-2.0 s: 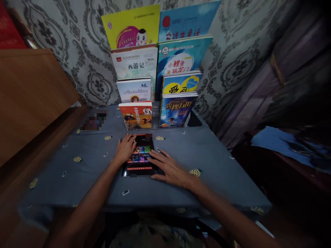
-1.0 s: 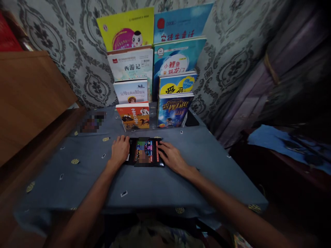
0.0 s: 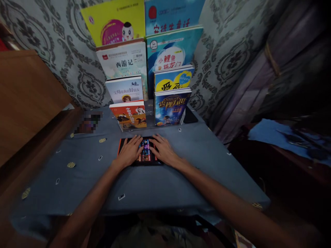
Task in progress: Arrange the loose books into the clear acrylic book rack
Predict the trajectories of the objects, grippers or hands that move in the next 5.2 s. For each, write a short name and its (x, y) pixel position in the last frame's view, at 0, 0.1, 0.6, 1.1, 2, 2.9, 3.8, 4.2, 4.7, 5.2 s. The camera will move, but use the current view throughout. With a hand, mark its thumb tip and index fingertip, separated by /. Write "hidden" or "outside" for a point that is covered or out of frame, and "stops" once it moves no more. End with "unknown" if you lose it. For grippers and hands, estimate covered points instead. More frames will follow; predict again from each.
black book with red title band: (140, 151) (140, 151) (140, 151) (140, 151) (139, 151) (138, 152) (138, 159) stops
left hand: (142, 147)/(143, 139) (143, 146)/(144, 139) (147, 148)/(149, 139) (146, 147)/(150, 139) (153, 146)/(159, 141) (150, 168)/(151, 152) (126, 145)/(127, 143) (130, 144)/(133, 139) stops
right hand: (150, 147)/(148, 140) (150, 147)/(148, 140) (151, 147)/(149, 140) (154, 149)/(150, 141) (159, 160)/(154, 150) (158, 165)/(153, 156) (155, 151)/(153, 140) (144, 147)/(137, 142) (135, 142)/(126, 137) (140, 138)/(133, 137)

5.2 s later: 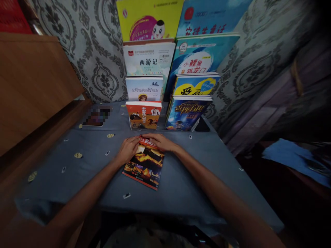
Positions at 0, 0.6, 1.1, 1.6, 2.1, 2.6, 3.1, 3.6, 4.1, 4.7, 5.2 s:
black book with red title band: (145, 162) (145, 160) (135, 158) (133, 155) stops
left hand: (138, 143)/(142, 139) (138, 143)/(142, 139) (139, 141)/(143, 139) (156, 159)/(152, 155) (155, 157)/(152, 157) (155, 157)/(152, 157) (155, 158)/(152, 157) (156, 158)/(152, 157) stops
right hand: (150, 139)/(142, 137) (167, 145)/(159, 142) (167, 153)/(159, 151) (166, 154)/(158, 153) (166, 153)/(158, 151) (165, 155)/(158, 154) (161, 156)/(157, 155) (161, 153)/(157, 155) (163, 153)/(158, 154) (163, 156)/(160, 156) (164, 161)/(159, 160)

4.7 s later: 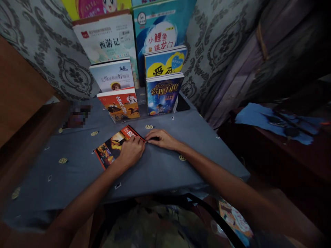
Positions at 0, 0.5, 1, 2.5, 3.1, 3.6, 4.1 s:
left hand: (144, 144)/(141, 144) (144, 144)/(141, 145) (126, 139)/(126, 137) (131, 135)/(139, 130) (130, 135)/(139, 130) (130, 138)/(138, 134) (129, 135)/(137, 131)
right hand: (148, 141)/(145, 142) (148, 146)/(145, 146) (147, 150)/(145, 145) (143, 142)/(134, 139) (141, 145)/(132, 142) (141, 147)/(134, 145) (141, 145)/(133, 142)

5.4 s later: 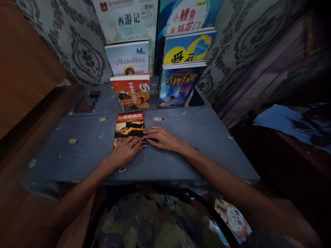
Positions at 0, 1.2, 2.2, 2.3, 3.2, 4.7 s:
left hand: (142, 147)/(142, 143) (141, 148)/(143, 143) (141, 156)/(147, 149) (139, 157)/(145, 150) (118, 159)/(123, 153) (120, 133)/(120, 126)
right hand: (147, 140)/(142, 139) (148, 150)/(142, 150) (151, 154)/(143, 151) (151, 154)/(143, 151) (152, 155)/(142, 151) (142, 141)/(138, 132)

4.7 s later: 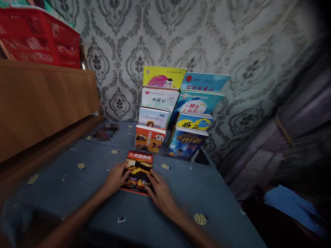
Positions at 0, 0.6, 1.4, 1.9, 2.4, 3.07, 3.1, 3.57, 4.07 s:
black book with red title band: (138, 172) (137, 173) (148, 141) (153, 134) (154, 137) (151, 139) stops
left hand: (128, 170)/(129, 162) (129, 167)/(131, 163) (138, 142)/(138, 136) (140, 131)/(142, 128) (139, 139)/(139, 134) (139, 137)/(138, 132) (139, 137)/(138, 133) stops
right hand: (147, 186)/(145, 174) (149, 183)/(152, 165) (158, 145)/(158, 138) (162, 137)/(161, 133) (162, 144)/(163, 142) (162, 145)/(161, 144) (162, 145)/(161, 144) stops

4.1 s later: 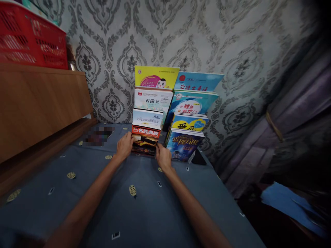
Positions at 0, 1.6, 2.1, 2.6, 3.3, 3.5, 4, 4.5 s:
black book with colorful thumbnails: (98, 136) (97, 137) (98, 153) (99, 178) (128, 189) (131, 188) stops
left hand: (133, 138)/(132, 138) (105, 145)/(103, 142) unknown
right hand: (157, 146)/(155, 145) (150, 167)/(144, 164) (151, 167)/(144, 165) (150, 168)/(145, 165) (147, 170)/(141, 166) (149, 170)/(144, 165) (151, 172)/(148, 166) (152, 172)/(149, 167)

